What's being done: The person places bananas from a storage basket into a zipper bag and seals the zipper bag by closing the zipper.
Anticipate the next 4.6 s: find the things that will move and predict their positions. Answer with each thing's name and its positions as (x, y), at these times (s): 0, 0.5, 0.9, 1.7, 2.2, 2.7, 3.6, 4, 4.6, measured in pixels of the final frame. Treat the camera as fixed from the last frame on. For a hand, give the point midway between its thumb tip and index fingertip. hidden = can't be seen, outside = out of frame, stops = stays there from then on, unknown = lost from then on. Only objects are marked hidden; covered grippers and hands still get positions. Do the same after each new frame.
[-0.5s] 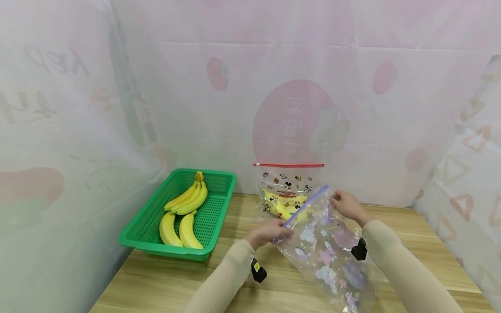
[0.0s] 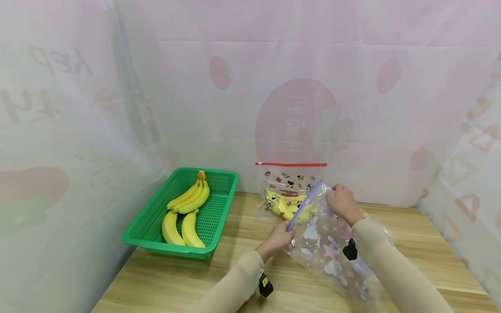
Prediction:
clear bag with purple zipper: (333, 247) (331, 246) (328, 246) (327, 244) (328, 238) (323, 223) (315, 230) (313, 227) (318, 226)
left hand: (289, 231) (294, 233) (295, 234) (295, 230) (289, 225) (288, 221) (277, 225) (273, 223) (278, 224)
right hand: (323, 191) (303, 206) (301, 209) (299, 211) (300, 211) (296, 219) (305, 216) (310, 211) (317, 210)

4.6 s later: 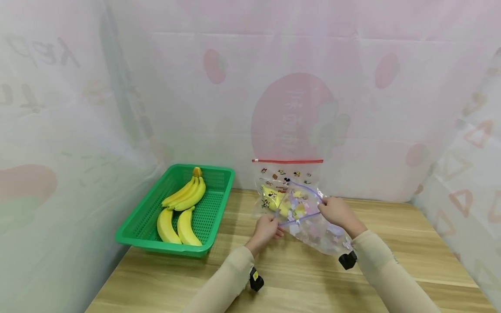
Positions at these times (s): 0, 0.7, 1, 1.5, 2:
left hand: (274, 221) (278, 223) (276, 223) (274, 207) (242, 184)
right hand: (314, 207) (312, 204) (309, 206) (302, 209) (302, 209)

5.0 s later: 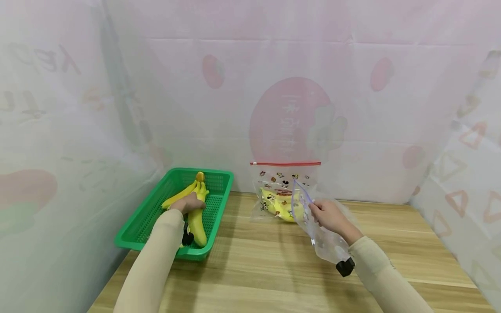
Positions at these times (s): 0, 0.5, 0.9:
single yellow banana: (196, 219) (202, 199) (205, 185)
left hand: (195, 202) (197, 180) (202, 167)

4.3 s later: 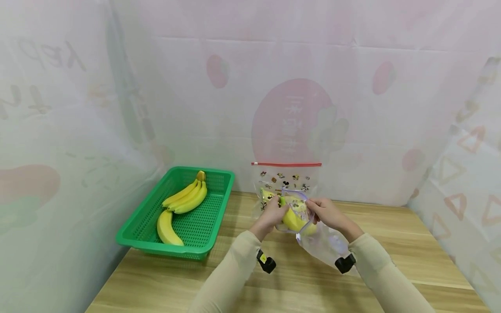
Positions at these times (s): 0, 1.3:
single yellow banana: (296, 222) (317, 231)
left hand: (279, 200) (251, 179)

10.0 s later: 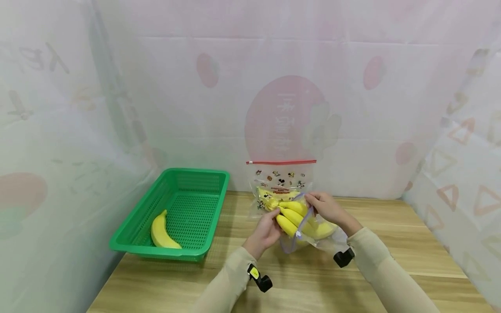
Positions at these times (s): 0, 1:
bunch of yellow bananas: (297, 219) (314, 231)

